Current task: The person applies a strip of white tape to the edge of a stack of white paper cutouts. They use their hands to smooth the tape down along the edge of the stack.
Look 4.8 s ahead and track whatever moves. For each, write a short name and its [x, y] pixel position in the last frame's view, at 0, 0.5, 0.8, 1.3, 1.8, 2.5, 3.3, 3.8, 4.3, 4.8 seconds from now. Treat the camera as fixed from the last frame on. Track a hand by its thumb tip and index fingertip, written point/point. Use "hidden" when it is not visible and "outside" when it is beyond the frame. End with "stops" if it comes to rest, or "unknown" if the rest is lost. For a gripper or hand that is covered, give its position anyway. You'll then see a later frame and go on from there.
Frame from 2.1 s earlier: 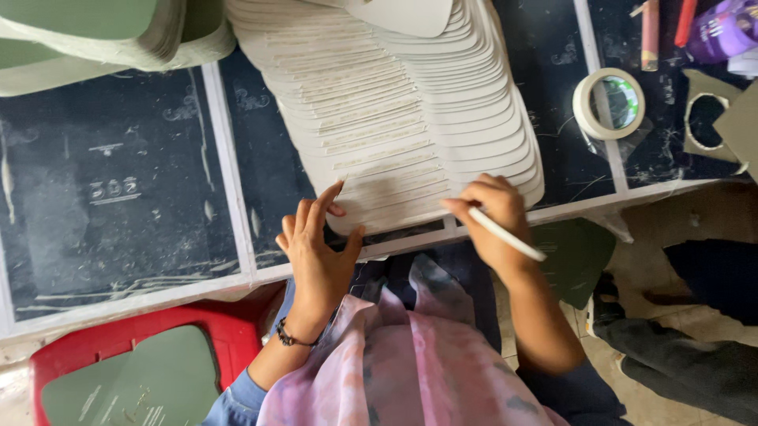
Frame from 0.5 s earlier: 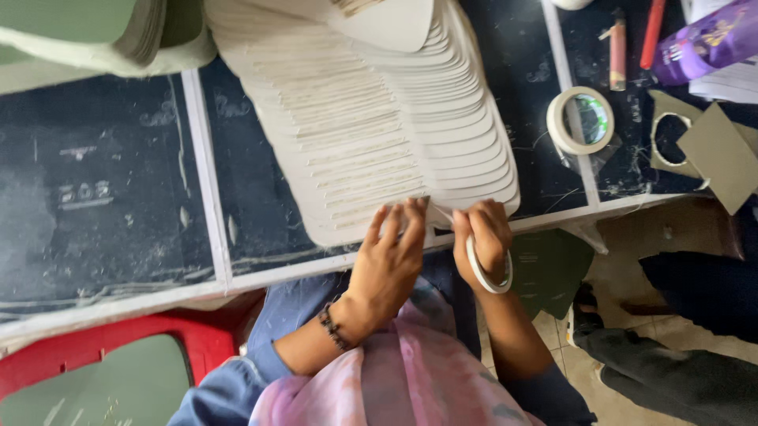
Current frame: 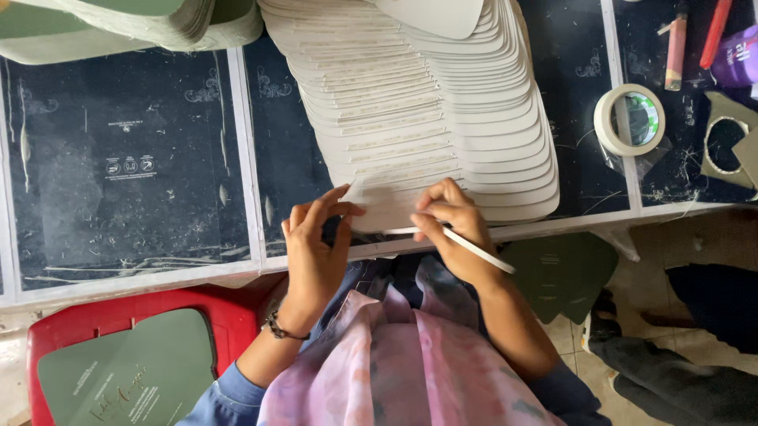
thin white tape roll: [477, 250] [479, 251] [540, 236] [545, 256] [549, 253] [520, 251] [538, 237] [532, 249] [527, 246] [529, 260]
left hand: [348, 223]/[348, 188] [375, 235]/[350, 175] [378, 226]/[372, 195] [449, 270]/[472, 247] [443, 240]/[456, 212] [391, 225]/[415, 197] [375, 234]/[361, 185] [446, 248]/[474, 223] [431, 253]/[450, 237] [456, 242]/[464, 202]
right hand: [415, 216]/[419, 237] [416, 213]/[442, 227] [470, 201]/[494, 213] [491, 208]/[504, 218] [487, 203]/[485, 197] [452, 216]/[454, 235] [473, 203]/[491, 217] [467, 215]/[492, 214] [492, 188]/[486, 199] [497, 199]/[504, 211]

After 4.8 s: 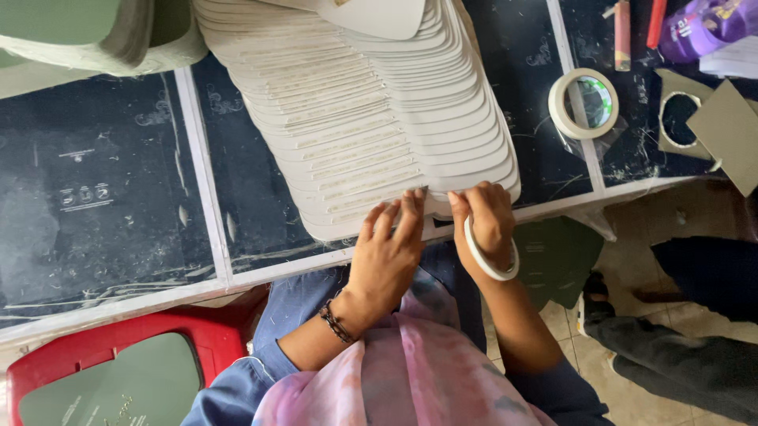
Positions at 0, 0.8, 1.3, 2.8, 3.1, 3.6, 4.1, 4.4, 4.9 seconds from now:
thin white tape roll: [489, 250] [524, 258] [442, 244] [496, 246] [483, 244] [494, 240] [486, 242] [424, 248] [479, 230]
left hand: [421, 239]/[421, 198] [398, 230]/[414, 192] [313, 229]/[302, 191] [403, 260]/[422, 236] [388, 260]/[407, 238] [421, 243]/[418, 194] [376, 230]/[392, 192] [305, 229]/[294, 188] [337, 239]/[304, 188]
right hand: [453, 192]/[462, 204] [513, 196]/[494, 216] [378, 216]/[383, 234] [434, 210]/[452, 209] [449, 190]/[447, 203] [450, 182]/[461, 192] [426, 203]/[428, 221] [357, 219]/[371, 241] [416, 203]/[432, 213]

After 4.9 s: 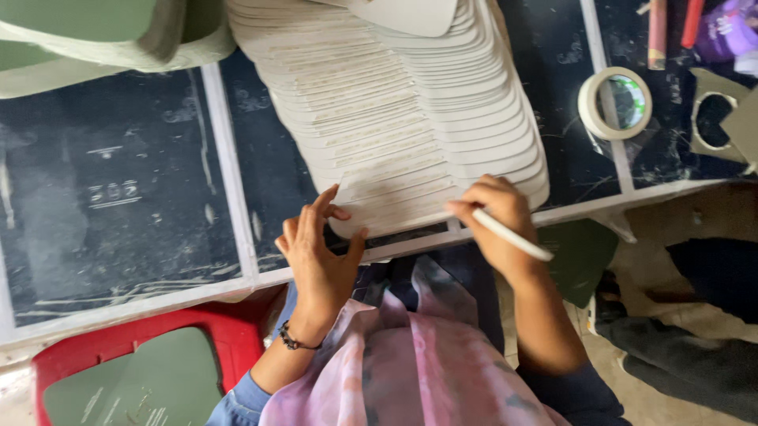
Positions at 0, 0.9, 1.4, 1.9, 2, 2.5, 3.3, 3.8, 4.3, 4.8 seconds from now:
thin white tape roll: [512, 234] [520, 251] [535, 255] [531, 263] [511, 254] [451, 255] [519, 242] [517, 240] [521, 257] [477, 251]
left hand: [366, 240]/[335, 189] [417, 261]/[441, 237] [443, 246]/[448, 206] [424, 250]/[442, 205] [382, 239]/[403, 204] [364, 238]/[336, 186] [439, 249]/[461, 219] [424, 260]/[441, 237] [445, 241]/[450, 202] [337, 231]/[335, 193]
right hand: [447, 205]/[463, 215] [482, 198]/[476, 209] [483, 199]/[487, 181] [482, 203]/[483, 223] [440, 218]/[447, 238] [386, 217]/[410, 231] [459, 214]/[482, 214] [479, 190]/[476, 198] [488, 199]/[494, 217] [407, 226]/[416, 245]

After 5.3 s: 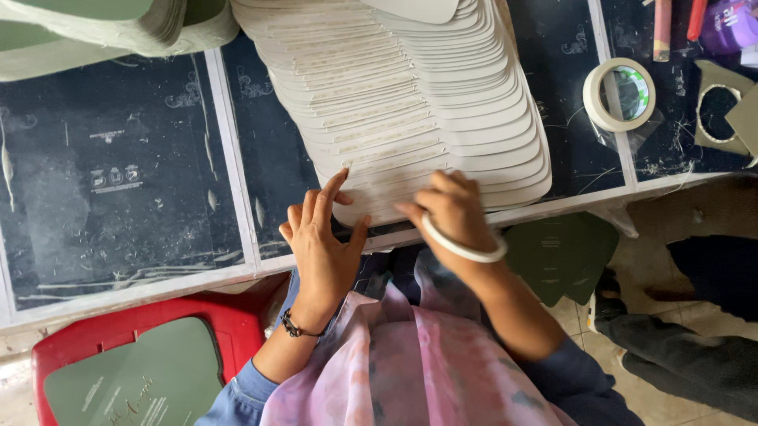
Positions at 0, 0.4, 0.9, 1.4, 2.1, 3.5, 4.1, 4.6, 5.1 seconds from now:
thin white tape roll: [463, 240] [536, 214] [536, 241] [526, 230] [527, 238] [449, 243] [519, 224] [533, 240] [533, 236]
left hand: [369, 222]/[345, 174] [377, 223]/[379, 203] [434, 255]/[453, 231] [422, 254]/[442, 227] [444, 244]/[451, 191] [364, 225]/[336, 175] [397, 236]/[412, 212] [413, 252]/[442, 222] [431, 246]/[444, 230]
right hand: [401, 207]/[425, 218] [460, 191]/[490, 200] [483, 190]/[493, 202] [466, 191]/[473, 190] [490, 177]/[495, 190] [388, 207]/[410, 222] [451, 192]/[482, 199] [490, 188]/[488, 197] [474, 192]/[476, 194]

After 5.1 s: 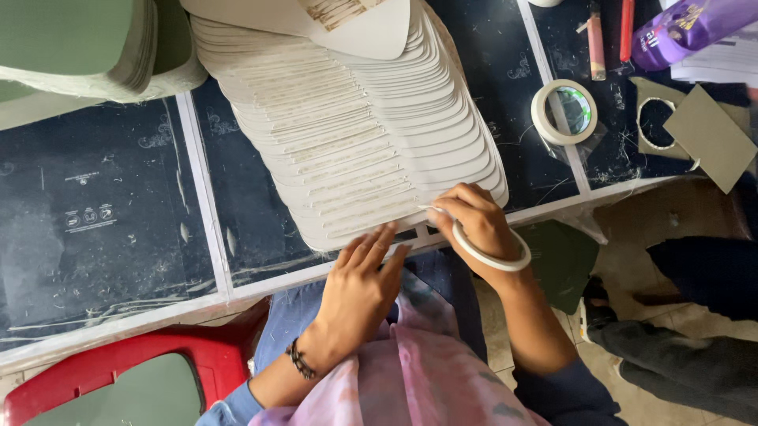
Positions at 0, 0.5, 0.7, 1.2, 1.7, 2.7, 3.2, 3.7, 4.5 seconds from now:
thin white tape roll: [490, 247] [480, 258] [506, 261] [418, 253] [429, 256] [488, 257] [487, 243] [523, 250] outside
tall stack of white tape rolls: [546, 2] [546, 2] [546, 2] [546, 2] [546, 2] [546, 2] [546, 2] [546, 2] outside
left hand: [396, 263]/[407, 247] [410, 245]/[418, 211] [400, 242]/[414, 208] [301, 244]/[289, 205] [335, 250]/[301, 201] [385, 269]/[407, 241] [399, 253]/[401, 217] [402, 239]/[412, 202] [287, 229]/[250, 201]
right hand: [433, 209]/[435, 211] [446, 205]/[454, 221] [481, 205]/[469, 230] [350, 229]/[366, 249] [363, 231]/[390, 239] [448, 209]/[441, 215] [434, 203]/[427, 198] [503, 195]/[486, 224] outside

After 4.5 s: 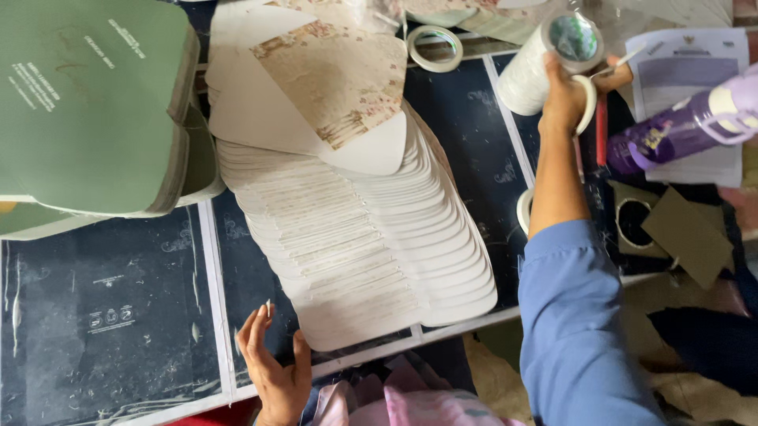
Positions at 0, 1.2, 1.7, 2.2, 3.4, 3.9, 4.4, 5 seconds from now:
thin white tape roll: [580, 104] [509, 16] [642, 179] [487, 348] [411, 362] [474, 344] [478, 358] [475, 346]
tall stack of white tape rolls: [547, 65] [463, 4] hidden hidden hidden hidden hidden hidden
left hand: [294, 334]/[262, 312] [304, 332]/[279, 312] [307, 333]/[282, 310] [276, 338]/[258, 317] [339, 350]/[308, 313] [344, 349]/[320, 325] [393, 374]/[413, 352] [382, 368]/[399, 350]
right hand: [553, 52]/[593, 58] outside [625, 100]/[618, 103] [421, 323]/[424, 343] [362, 332]/[377, 340] [417, 312]/[440, 321] [419, 328]/[439, 327] [430, 310]/[427, 313]

